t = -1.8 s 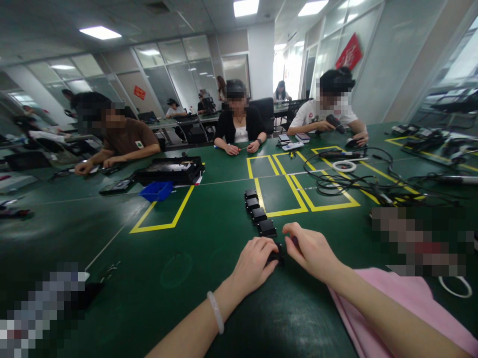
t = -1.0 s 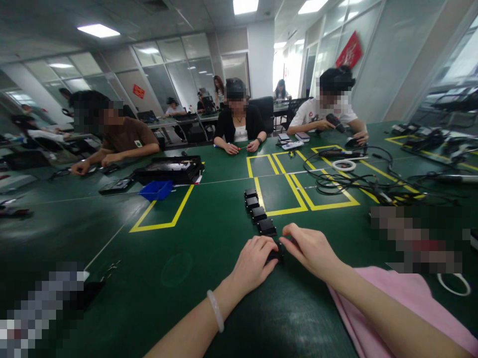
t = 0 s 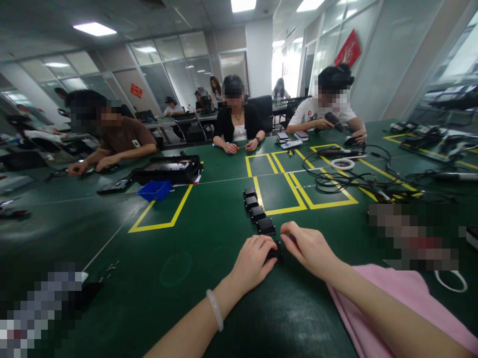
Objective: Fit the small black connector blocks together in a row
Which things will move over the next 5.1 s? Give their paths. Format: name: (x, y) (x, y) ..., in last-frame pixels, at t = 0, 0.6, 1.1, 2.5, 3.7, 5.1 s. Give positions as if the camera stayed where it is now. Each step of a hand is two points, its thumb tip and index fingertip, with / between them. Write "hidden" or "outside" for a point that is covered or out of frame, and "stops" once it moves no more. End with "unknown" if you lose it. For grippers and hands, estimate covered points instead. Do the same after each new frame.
left hand: (275, 260)/(278, 251) (275, 260)/(278, 251) (272, 258)/(277, 251) (272, 258)/(277, 251) (271, 259)/(277, 241) (273, 260)/(278, 247)

